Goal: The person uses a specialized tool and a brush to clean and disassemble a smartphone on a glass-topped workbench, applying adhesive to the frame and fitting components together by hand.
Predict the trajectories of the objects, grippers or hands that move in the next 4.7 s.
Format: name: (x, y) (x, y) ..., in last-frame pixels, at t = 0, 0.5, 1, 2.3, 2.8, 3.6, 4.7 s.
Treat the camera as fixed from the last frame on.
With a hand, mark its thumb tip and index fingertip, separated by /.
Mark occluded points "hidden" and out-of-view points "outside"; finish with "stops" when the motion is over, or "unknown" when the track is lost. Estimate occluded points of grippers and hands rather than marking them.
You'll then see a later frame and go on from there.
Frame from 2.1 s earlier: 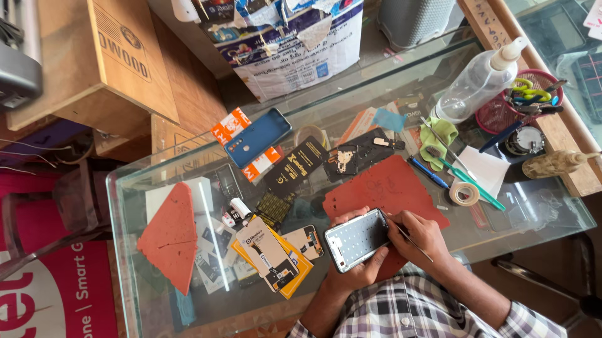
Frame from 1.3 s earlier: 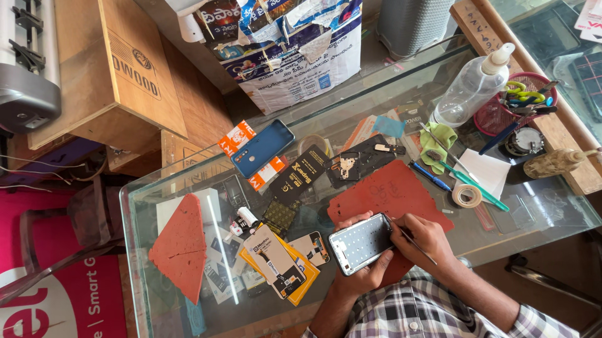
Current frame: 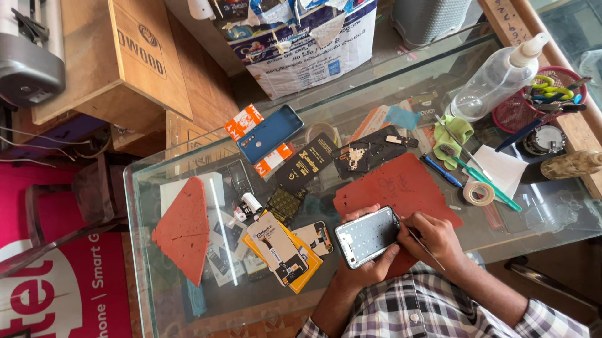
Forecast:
smartphone frame: (369, 237) (370, 237) (368, 237) (363, 243) (356, 231) (363, 230) (363, 229)
metal tweezers: (423, 247) (426, 247) (420, 245) (414, 257) (399, 230) (415, 237) (414, 236)
left hand: (394, 248)/(360, 213) (396, 248)/(361, 213) (394, 248)/(359, 212) (385, 261)/(366, 223) (375, 232)/(345, 203) (388, 248)/(385, 220) (384, 245)/(361, 207)
right hand: (400, 231)/(408, 228) (401, 227)/(409, 226) (399, 228)/(407, 226) (393, 239)/(398, 235) (385, 222)/(393, 221) (394, 223)/(398, 217) (391, 222)/(398, 219)

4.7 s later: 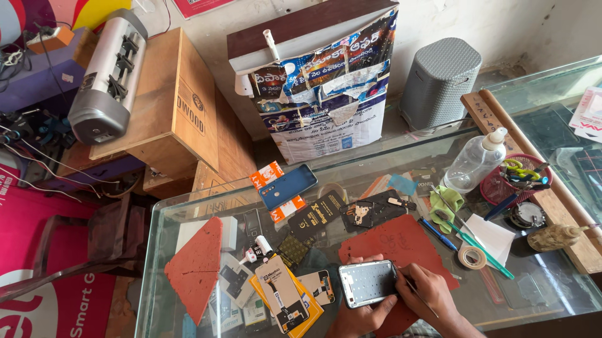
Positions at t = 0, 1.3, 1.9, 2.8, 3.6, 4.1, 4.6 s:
left hand: (390, 300)/(368, 261) (396, 299)/(385, 266) (396, 300)/(390, 269) (395, 299)/(382, 263) (396, 301)/(385, 264) (394, 302)/(383, 267) (393, 296)/(373, 259)

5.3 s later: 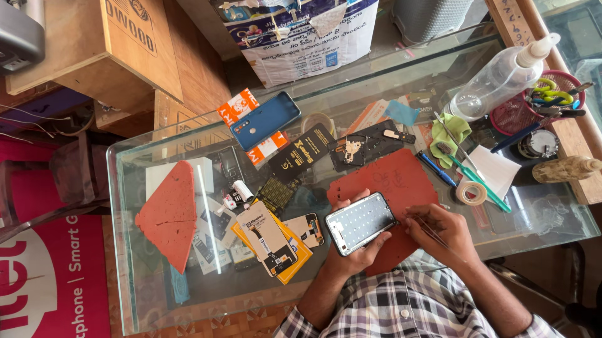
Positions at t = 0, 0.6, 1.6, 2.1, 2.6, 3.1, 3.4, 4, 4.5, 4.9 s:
metal tweezers: (439, 240) (425, 234) (424, 237) (419, 231) (418, 229) (410, 221) (412, 223) (448, 190) stops
crusty brown needle-tip bottle: (564, 169) (564, 169) (564, 169) (564, 169) (564, 169) (564, 169) (564, 169) (564, 169) (562, 166) (432, 213)
left hand: (388, 238)/(370, 204) (390, 238)/(385, 215) (392, 236)/(390, 219) (392, 236)/(387, 210) (390, 237)/(377, 204) (391, 237)/(387, 210) (391, 238)/(382, 205) (383, 236)/(361, 201) (388, 236)/(385, 217) (389, 236)/(381, 212)
right hand: (413, 223)/(409, 212) (402, 221)/(400, 211) (399, 222)/(397, 212) (395, 216)/(391, 205) (394, 215)/(389, 202) (388, 210)/(387, 200) (385, 209)/(385, 198) (436, 199)/(429, 170) (550, 176)/(589, 172) (425, 226)/(434, 197)

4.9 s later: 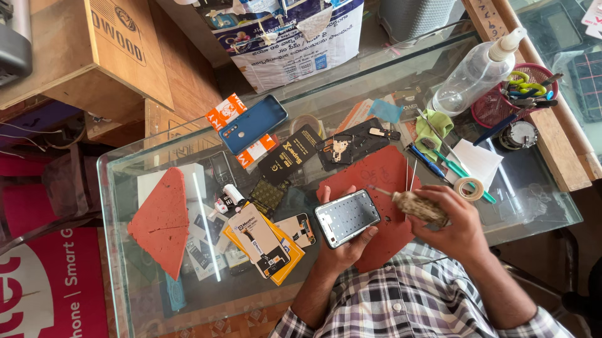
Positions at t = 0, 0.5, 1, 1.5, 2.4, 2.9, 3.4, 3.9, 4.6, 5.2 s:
crusty brown needle-tip bottle: (420, 207) (416, 209) (435, 223) (438, 234) (483, 202) (546, 164) (539, 165) stops
green toothbrush: (459, 172) (459, 172) (459, 172) (459, 172) (459, 172) (459, 172) (459, 172) (458, 168) (406, 160) (383, 200)
left hand: (376, 231)/(368, 208) (377, 232)/(367, 205) (377, 231)/(357, 197) (377, 230)/(354, 194) (378, 228)/(369, 205) (372, 228)/(342, 194) (375, 229)/(363, 199) (373, 230)/(364, 202) (375, 229)/(357, 202) (376, 229)/(355, 198)
right hand: (411, 220)/(418, 191) (408, 221)/(414, 194) (426, 233)/(432, 206) (428, 245)/(434, 218) (479, 210)/(492, 193) (528, 174)/(569, 166) (404, 198)/(422, 191) (457, 175)/(462, 167) (420, 181)/(411, 149) (398, 219)/(375, 186)

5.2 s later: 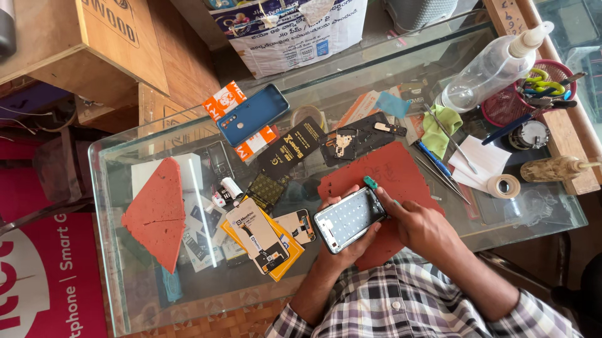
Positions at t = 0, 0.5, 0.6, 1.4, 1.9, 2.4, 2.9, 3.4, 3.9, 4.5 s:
smartphone frame: (350, 220) (351, 220) (351, 220) (352, 224) (352, 219) (355, 223) (356, 225) (362, 232) (369, 237) (379, 227)
green toothbrush: (388, 201) (401, 219) (407, 228) (403, 225) (400, 220) (402, 225) (403, 222) (410, 232) (412, 235) (403, 186)
left hand: (379, 230)/(359, 198) (379, 231)/(366, 204) (379, 229)/(344, 198) (381, 231)/(347, 203) (378, 230)/(345, 199) (380, 232)/(349, 201) (383, 237)/(353, 204) (386, 245)/(361, 219) (389, 247)/(365, 227) (386, 238)/(359, 218)
right hand: (401, 219)/(380, 185) (420, 247)/(399, 209) (425, 255)/(399, 213) (420, 252)/(395, 213) (426, 252)/(397, 208) (427, 252)/(399, 211) (419, 249)/(400, 210) (431, 257)/(405, 221) (428, 262)/(411, 240) (398, 196)/(396, 172)

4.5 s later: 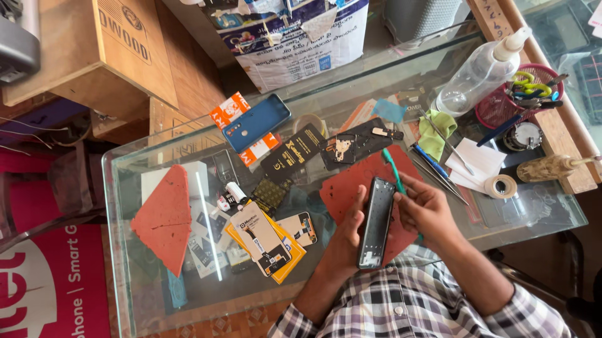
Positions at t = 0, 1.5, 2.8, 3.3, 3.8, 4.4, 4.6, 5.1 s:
smartphone frame: (377, 223) (366, 212) (367, 213) (368, 210) (368, 208) (362, 199) (363, 198) (374, 210)
green toothbrush: (400, 185) (386, 204) (373, 190) (392, 202) (386, 191) (408, 250) (429, 228) (394, 186)
left hand: (385, 236)/(357, 214) (357, 189)/(352, 190) (358, 190)/(352, 178) (359, 187)/(355, 186) (359, 186)/(352, 183) (351, 182)/(347, 176) (352, 183)/(347, 173) (368, 187)/(361, 176)
right hand: (396, 195)/(394, 173) (402, 225)/(379, 191) (386, 209)/(369, 179) (405, 222)/(386, 189) (398, 213)/(382, 181) (425, 276)/(403, 235) (431, 264)/(424, 240) (400, 208)/(390, 174)

